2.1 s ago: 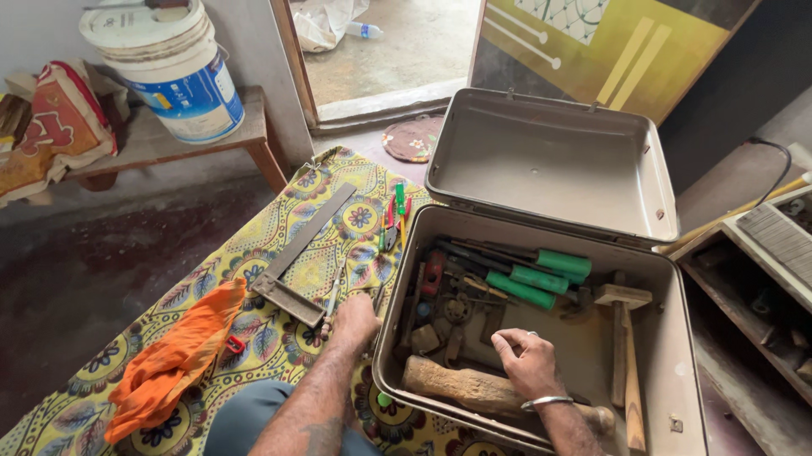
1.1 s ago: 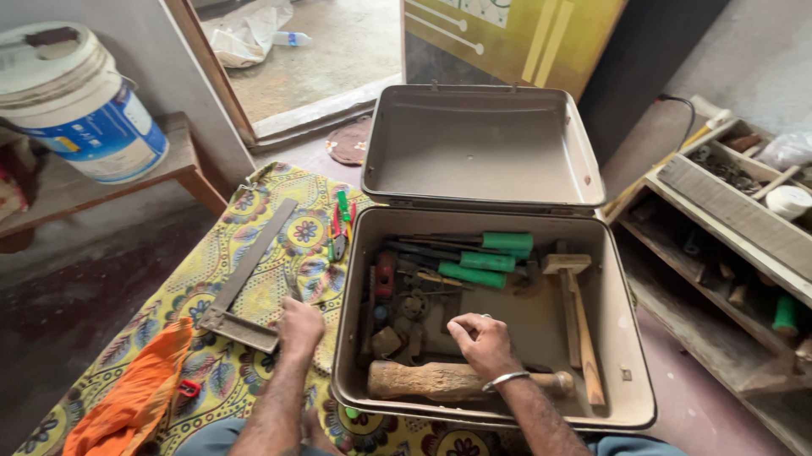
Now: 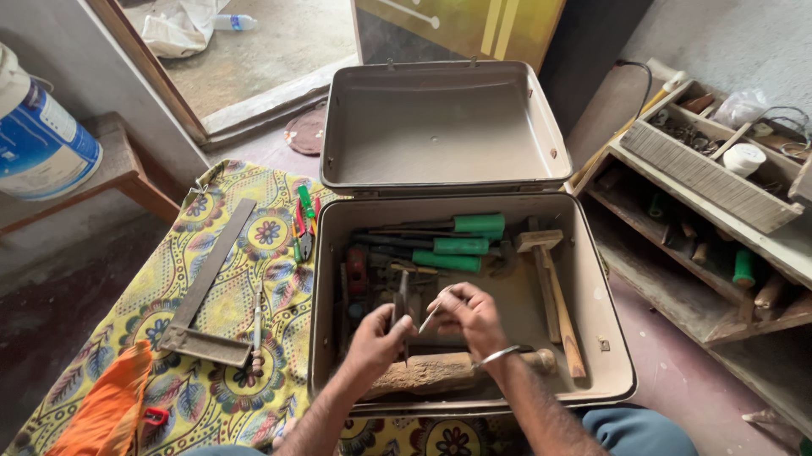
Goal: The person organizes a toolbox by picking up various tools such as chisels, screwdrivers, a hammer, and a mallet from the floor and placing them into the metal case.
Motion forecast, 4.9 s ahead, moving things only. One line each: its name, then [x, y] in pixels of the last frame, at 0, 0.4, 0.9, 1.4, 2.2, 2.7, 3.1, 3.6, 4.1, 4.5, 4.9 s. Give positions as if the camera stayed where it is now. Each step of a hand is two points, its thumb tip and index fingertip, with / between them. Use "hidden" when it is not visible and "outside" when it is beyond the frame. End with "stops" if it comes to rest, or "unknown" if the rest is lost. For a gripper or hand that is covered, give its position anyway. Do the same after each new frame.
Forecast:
slim silver pointed tool: [258, 329] [258, 329] [258, 329] [258, 329] [258, 329] [258, 329] [258, 329] [258, 329] [258, 329] [258, 329] [259, 312]
thin metal nail: [429, 318] [452, 293] [422, 240] hidden hidden hidden hidden hidden hidden hidden hidden
small narrow metal file: [402, 299] [375, 298] [399, 315] [438, 293] [427, 310] [428, 314] [431, 304] [408, 303] [439, 241] hidden hidden
small dark flat metal blade: [398, 308] [367, 296] [383, 294] [373, 288] [412, 299] [415, 307] [417, 281] stops
left hand: [408, 320]/[411, 320] [380, 298]/[384, 303] [396, 306]/[401, 309] [382, 299]/[390, 299] [406, 316]/[413, 312] [404, 317]/[412, 316] [374, 299]/[375, 298] [387, 299]/[390, 297] [356, 288]/[354, 279] [254, 298]/[249, 295] [274, 330]/[261, 324]
right hand: [443, 297]/[438, 295] [462, 285]/[467, 289] [421, 313]/[419, 296] [447, 300]/[441, 295] [425, 310]/[424, 305] [430, 303]/[426, 292] [458, 285]/[454, 295] [428, 311]/[425, 299] [445, 296]/[445, 276] [445, 299]/[441, 293] [439, 302]/[437, 296]

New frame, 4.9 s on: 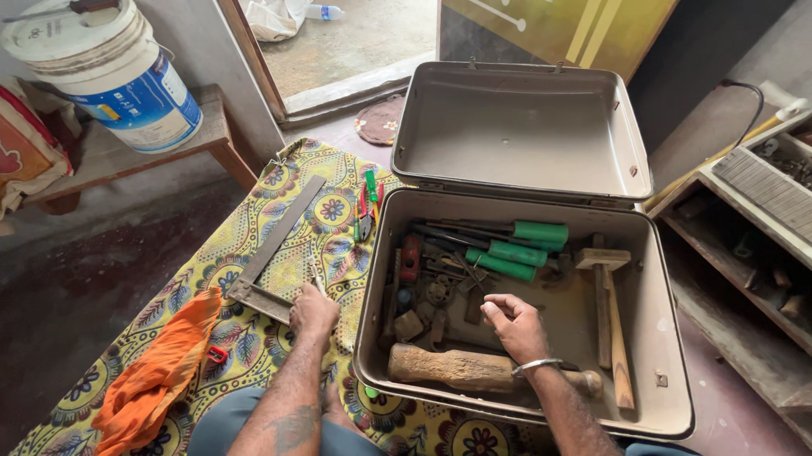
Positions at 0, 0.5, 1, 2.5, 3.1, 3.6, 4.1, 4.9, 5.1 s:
red-handled pliers: [365, 213] [365, 213] [365, 213] [365, 213] [365, 213] [365, 213] [365, 213] [363, 214] [340, 212]
green-handled screwdriver with yellow shaft: [374, 204] [374, 204] [374, 204] [374, 204] [374, 204] [374, 204] [374, 204] [355, 208] [337, 226]
slim silver pointed tool: [317, 284] [338, 250] [458, 305] [450, 294] [473, 273] stops
left hand: [325, 305]/[314, 297] [340, 249]/[348, 242] [437, 308]/[439, 304] [412, 281]/[419, 275] [409, 288]/[409, 273] [364, 260]/[365, 245] [361, 233]/[349, 222] [370, 231]/[348, 222] [345, 232]/[342, 239]
right hand: [486, 305]/[484, 299] [481, 306]/[481, 299] [484, 304]/[487, 287] [498, 288]/[491, 309] [509, 292]/[510, 281] [482, 307]/[482, 294] [471, 310]/[473, 305] stops

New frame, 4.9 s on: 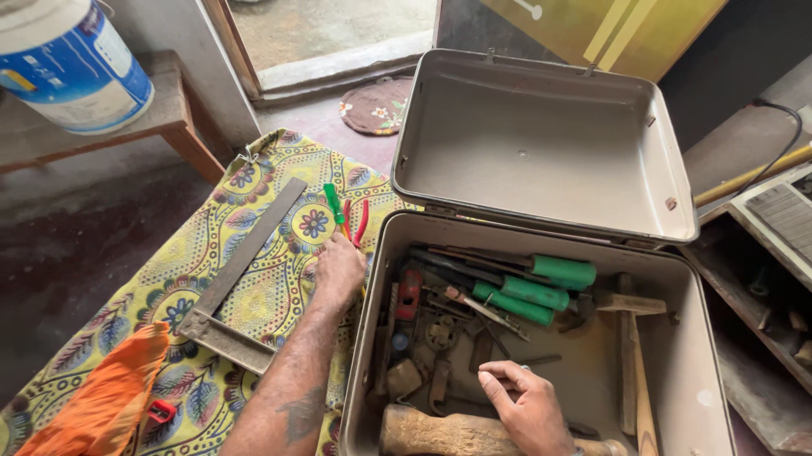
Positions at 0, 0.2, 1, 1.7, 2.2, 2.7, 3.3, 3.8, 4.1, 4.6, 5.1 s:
red-handled pliers: [354, 236] [327, 233] [260, 303] [385, 335] [409, 348] [385, 357] [397, 354] [372, 363] [371, 365] [388, 364] [369, 364]
green-handled screwdriver with yellow shaft: [345, 231] [323, 253] [208, 396] [412, 375] [458, 392] [562, 393] [511, 313] [485, 346] [486, 371] [485, 382] [485, 328]
left hand: [360, 253]/[335, 241] [331, 255]/[327, 262] [285, 332]/[285, 302] [389, 344]/[400, 365] [417, 362]/[393, 330] [411, 353]/[399, 331] [420, 356]/[416, 348] [386, 348]/[394, 344] [399, 351]/[399, 341] [423, 361]/[420, 359] [399, 353]/[388, 333]
right hand: [484, 377]/[482, 370] [486, 376]/[486, 368] [501, 376]/[501, 365] [483, 400]/[476, 390] [549, 418]/[540, 411] [672, 440]/[667, 422] [582, 338]/[583, 330] [583, 372]/[579, 363] [583, 378]/[578, 371] [570, 394]/[565, 407] [554, 377]/[542, 388]

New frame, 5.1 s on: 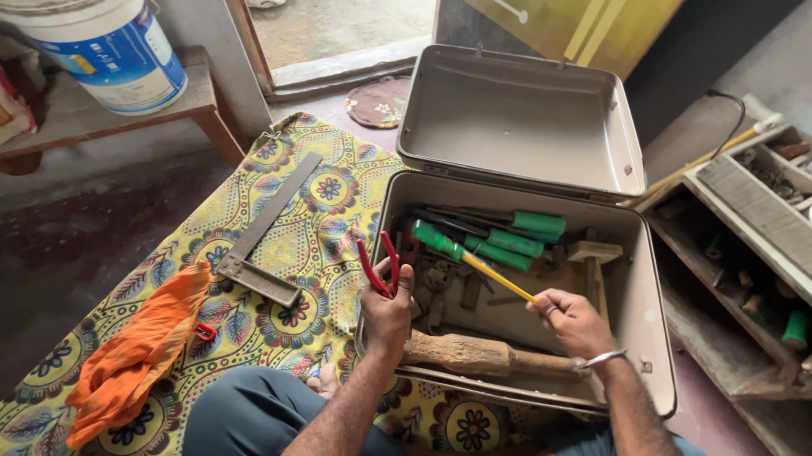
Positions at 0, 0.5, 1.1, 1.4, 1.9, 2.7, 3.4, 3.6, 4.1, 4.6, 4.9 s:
metal try square: [265, 220] [265, 220] [265, 220] [265, 220] [265, 220] [265, 220] [265, 220] [265, 220] [268, 225] [273, 206] [211, 114]
red-handled pliers: [386, 279] [397, 281] [430, 288] [353, 225] [349, 225] [336, 217] [334, 227] stops
green-handled screwdriver with yellow shaft: [480, 265] [409, 248] [428, 241] [364, 199] [373, 197] [357, 256] stops
left hand: [410, 268]/[400, 261] [429, 274]/[427, 279] [452, 289]/[449, 296] [378, 235]/[374, 247] [367, 236]/[355, 238] [331, 216]/[334, 210] [279, 218]/[268, 211] [250, 258]/[232, 267] [287, 280]/[263, 305] [254, 257]/[244, 278] [192, 213]/[200, 217]
right hand: [536, 302]/[527, 313] [451, 315]/[446, 301] [449, 319]/[440, 300] [448, 312]/[444, 304] [447, 323]/[444, 315] [443, 327]/[441, 321] [445, 325]/[442, 319] [445, 327]/[443, 319] [447, 325]/[445, 319] [447, 321]/[445, 314] [452, 313]/[449, 307]

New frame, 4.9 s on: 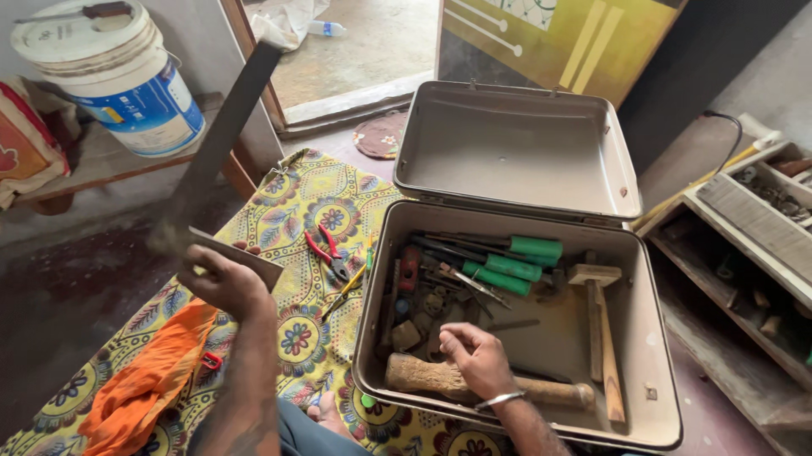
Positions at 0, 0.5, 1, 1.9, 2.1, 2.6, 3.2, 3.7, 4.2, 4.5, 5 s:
metal try square: [213, 158] [479, 283] [477, 327] [487, 333] [487, 333] [488, 331] [465, 316] [476, 312] stops
left hand: [195, 248]/[203, 251] [404, 290]/[410, 296] [415, 320]/[410, 322] [399, 284]/[376, 259] [388, 286]/[367, 265] [381, 287]/[366, 266] [381, 281]/[373, 265] [381, 284]/[370, 271] [383, 288]/[373, 274] [393, 291]/[383, 278] [388, 306]/[375, 289]
right hand: [443, 337]/[441, 330] [510, 310]/[485, 313] [463, 327]/[465, 335] [439, 375]/[449, 350] [440, 395]/[448, 355] [454, 350]/[471, 343] [415, 345]/[423, 332] [619, 312]/[649, 300] [649, 317]/[663, 304] [647, 306]/[661, 292] [656, 351]/[671, 335]

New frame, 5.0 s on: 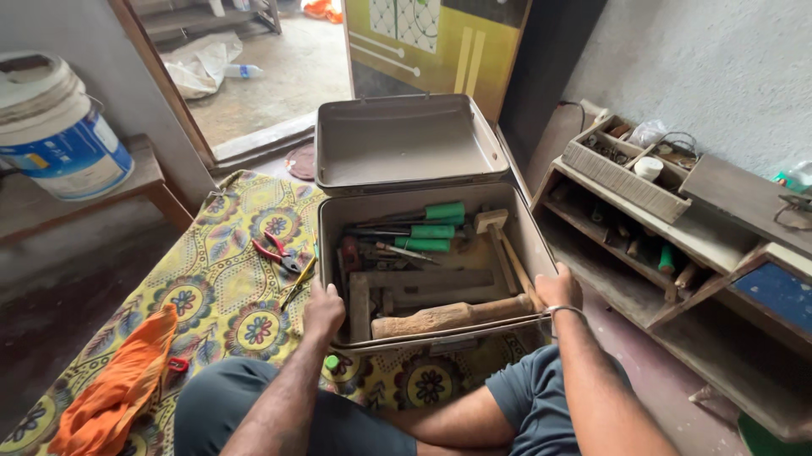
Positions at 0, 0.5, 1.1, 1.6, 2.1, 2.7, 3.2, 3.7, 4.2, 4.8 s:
small green plastic cap: [331, 362] [331, 362] [331, 362] [331, 362] [368, 324] [411, 278] [421, 275] [437, 278] stops
long flat metal file: hidden hidden hidden [321, 293] [321, 293] [321, 293] [321, 293] [316, 291] [311, 289] [347, 236]
left hand: [332, 286]/[319, 277] [338, 289]/[312, 289] [329, 268]/[322, 271] [324, 330]/[319, 317] [314, 312]/[305, 310] [408, 293]/[414, 279] [427, 283]/[427, 268] [310, 264]/[312, 264] [318, 299]/[307, 306] [345, 249]/[354, 235]
right hand: [544, 278]/[554, 265] [548, 286]/[564, 274] [542, 265]/[546, 266] [545, 261]/[548, 260] [548, 268]/[555, 261] [434, 306]/[440, 284] [440, 311]/[441, 275] [433, 299]/[441, 286] stops

